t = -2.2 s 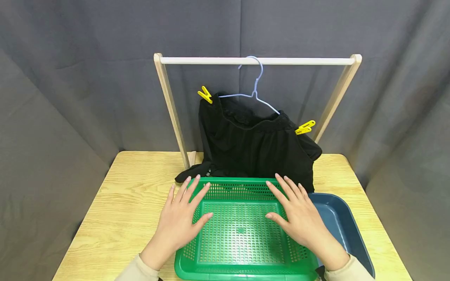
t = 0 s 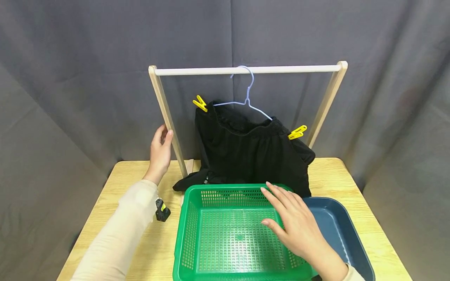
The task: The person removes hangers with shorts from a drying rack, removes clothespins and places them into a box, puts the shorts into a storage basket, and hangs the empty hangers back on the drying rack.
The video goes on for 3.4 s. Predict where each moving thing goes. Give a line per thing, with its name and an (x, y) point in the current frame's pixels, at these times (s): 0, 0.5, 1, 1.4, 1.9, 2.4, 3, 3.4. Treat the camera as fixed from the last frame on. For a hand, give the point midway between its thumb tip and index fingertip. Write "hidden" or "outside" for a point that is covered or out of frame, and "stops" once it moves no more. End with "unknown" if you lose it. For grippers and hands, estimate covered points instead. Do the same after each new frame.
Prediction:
black shorts: (250, 154) (250, 154) (250, 154) (250, 154) (250, 154) (250, 154) (251, 149) (253, 145)
light blue wire hanger: (247, 101) (247, 101) (247, 101) (247, 101) (247, 101) (248, 103) (252, 95) (256, 87)
yellow clothespin: (297, 133) (297, 133) (297, 133) (297, 133) (297, 133) (300, 131) (308, 123) (318, 117)
right hand: (260, 201) (258, 188) (278, 161) (300, 148) (297, 143) (297, 142) (306, 134) (314, 129)

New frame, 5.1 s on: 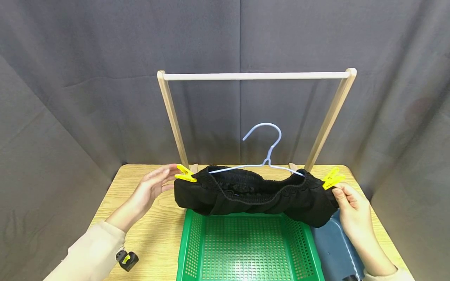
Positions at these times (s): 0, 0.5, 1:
left hand: (180, 168) (189, 183) (189, 187)

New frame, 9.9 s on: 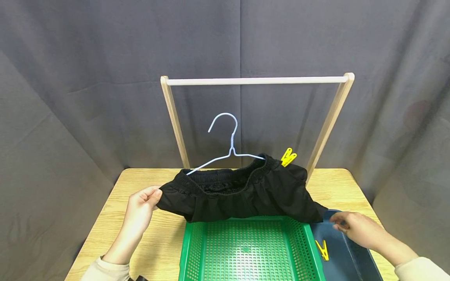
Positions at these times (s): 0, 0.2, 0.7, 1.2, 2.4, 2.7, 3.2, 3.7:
yellow clothespin: (288, 158) (287, 156) (287, 156) (287, 156) (288, 157) (288, 156) (295, 157) (309, 167)
right hand: (326, 220) (329, 207) (317, 184) (298, 163) (284, 158) (288, 156) (294, 156) (306, 166)

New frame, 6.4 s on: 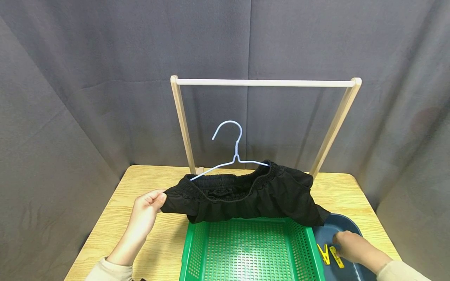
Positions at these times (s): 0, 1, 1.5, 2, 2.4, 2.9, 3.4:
left hand: (173, 191) (172, 190) (173, 190) (173, 191) (172, 191) (172, 188) (185, 183)

